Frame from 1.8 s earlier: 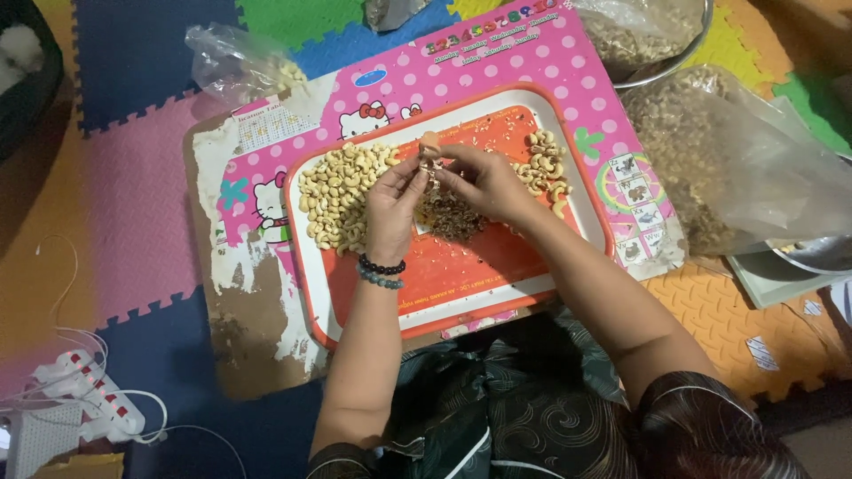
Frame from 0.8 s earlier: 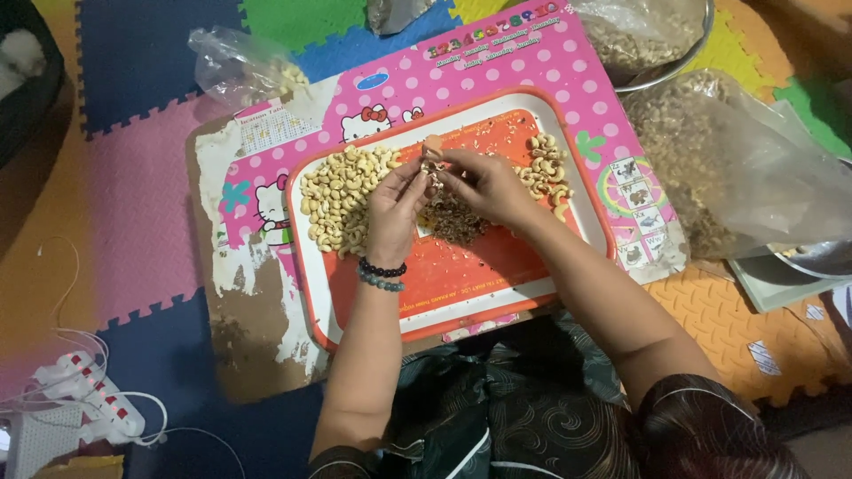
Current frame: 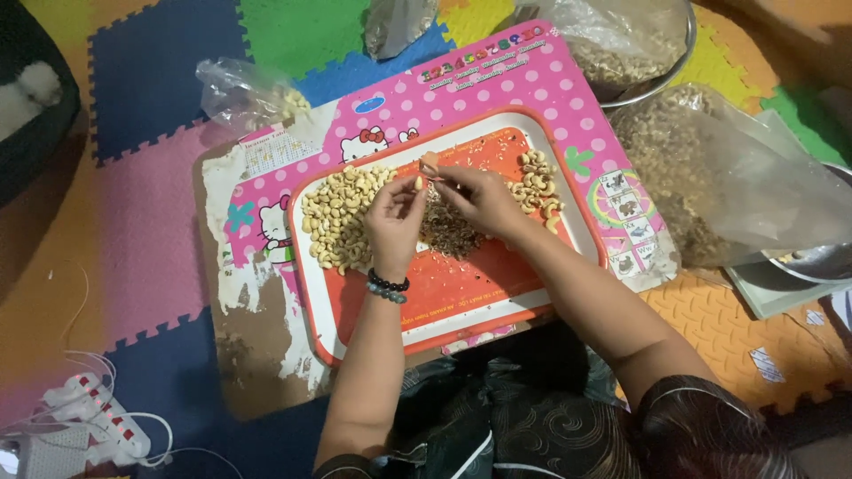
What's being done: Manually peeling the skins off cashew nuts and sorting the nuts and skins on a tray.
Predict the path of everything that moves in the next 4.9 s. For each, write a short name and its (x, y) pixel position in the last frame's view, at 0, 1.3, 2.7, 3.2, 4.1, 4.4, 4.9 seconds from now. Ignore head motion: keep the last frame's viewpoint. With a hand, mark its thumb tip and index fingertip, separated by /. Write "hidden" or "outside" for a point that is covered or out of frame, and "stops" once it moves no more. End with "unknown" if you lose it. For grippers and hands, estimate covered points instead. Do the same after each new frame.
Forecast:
small peeling knife: (434, 178) (603, 187) (439, 176) (435, 177) (429, 180) (442, 169) (430, 176)
right hand: (442, 189)/(428, 174) (535, 160)/(535, 126) (440, 186)/(433, 174) (440, 185)/(431, 172) (429, 185)/(426, 185) (438, 169)/(436, 166) (434, 188)/(427, 170)

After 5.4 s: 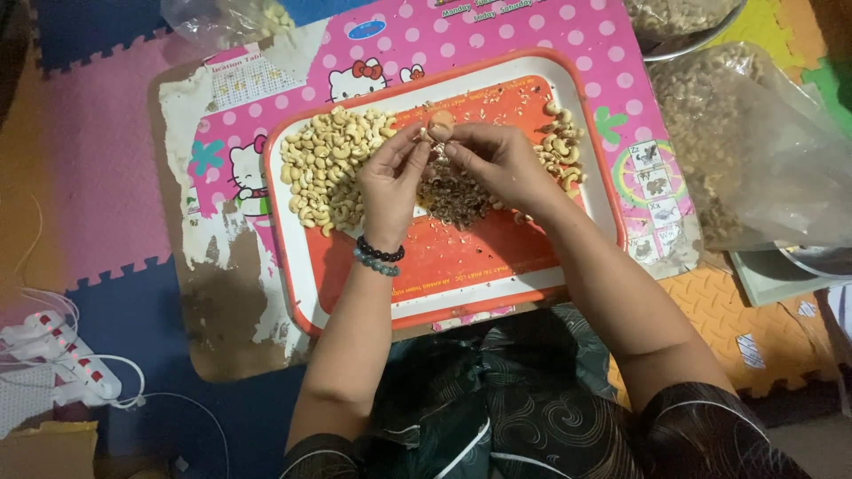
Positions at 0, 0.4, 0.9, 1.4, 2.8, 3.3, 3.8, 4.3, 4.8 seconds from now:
small peeling knife: (441, 137) (444, 136) (444, 140) (446, 141) (592, 76) (622, 154) (456, 129) (441, 131) (437, 135)
left hand: (425, 146)/(420, 123) (427, 145)/(420, 129) (428, 143)/(423, 128) (430, 141)/(427, 128) (377, 146)/(375, 120) (433, 155)/(437, 135) (430, 147)/(431, 133) (418, 143)/(415, 122) (426, 144)/(420, 129)
right hand: (447, 151)/(438, 138) (447, 151)/(439, 130) (449, 150)/(440, 140) (447, 154)/(440, 137) (577, 76)/(594, 28) (557, 106)/(557, 61) (439, 155)/(442, 99) (442, 154)/(431, 123) (445, 155)/(434, 134)

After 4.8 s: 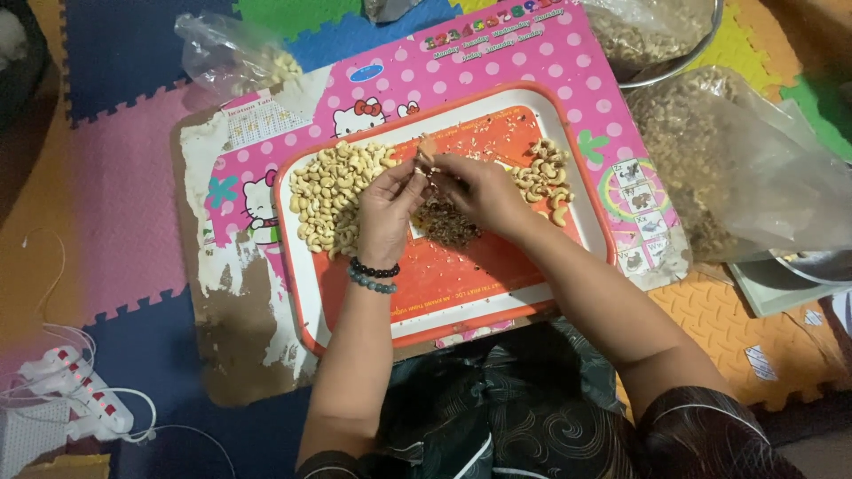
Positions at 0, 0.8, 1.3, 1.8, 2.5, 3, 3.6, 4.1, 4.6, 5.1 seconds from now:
small peeling knife: (431, 166) (428, 166) (432, 167) (438, 161) (436, 162) (430, 167) (434, 160) (432, 161) (435, 164) (507, 123)
right hand: (440, 184)/(428, 166) (444, 174)/(426, 166) (443, 187)/(428, 161) (436, 172)/(427, 152) (438, 177)/(427, 153) (446, 173)/(428, 159) (435, 176)/(427, 150) (442, 180)/(429, 153) (442, 182)/(425, 157) (495, 128)/(493, 105)

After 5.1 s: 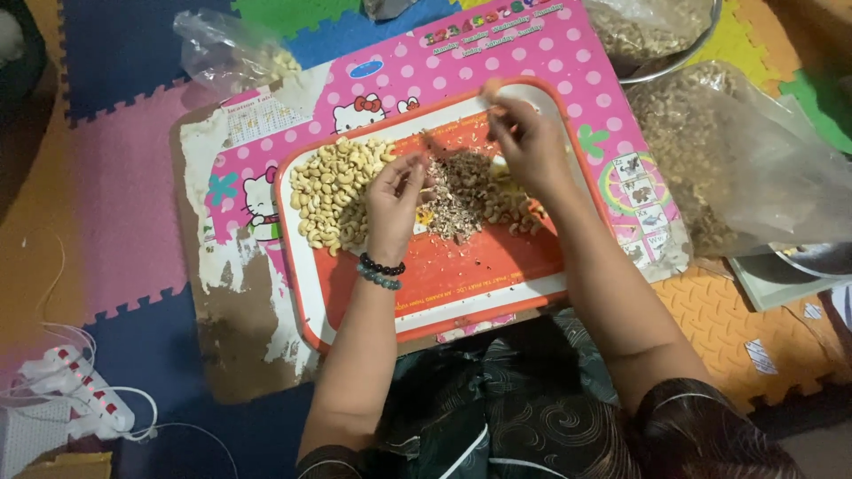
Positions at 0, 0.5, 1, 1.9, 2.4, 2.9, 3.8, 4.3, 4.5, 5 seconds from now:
small peeling knife: (506, 120) (507, 139) (508, 124) (441, 165) (446, 159) (439, 159) (536, 176) (578, 184) (550, 177) (459, 157)
cashew nut: hidden hidden (459, 174) (422, 163) (431, 167) (423, 162) (435, 174) hidden hidden hidden
cashew nut: hidden hidden hidden hidden hidden hidden hidden hidden (478, 159) (431, 171)
left hand: (423, 172)/(422, 154) (478, 183)/(479, 169) (458, 175)/(459, 163) (417, 164)/(423, 167) (422, 166)/(427, 162) (413, 165)/(424, 162) (425, 168)/(440, 173) (379, 171)/(368, 158) (425, 177)/(422, 164) (425, 175)/(433, 166)
right hand: (494, 124)/(492, 101) (498, 158)/(495, 120) (493, 127)/(497, 105) (443, 178)/(432, 163) (445, 168)/(438, 161) (435, 175)/(430, 154) (440, 175)/(437, 170) (488, 184)/(492, 172) (481, 175)/(481, 155) (436, 182)/(441, 126)

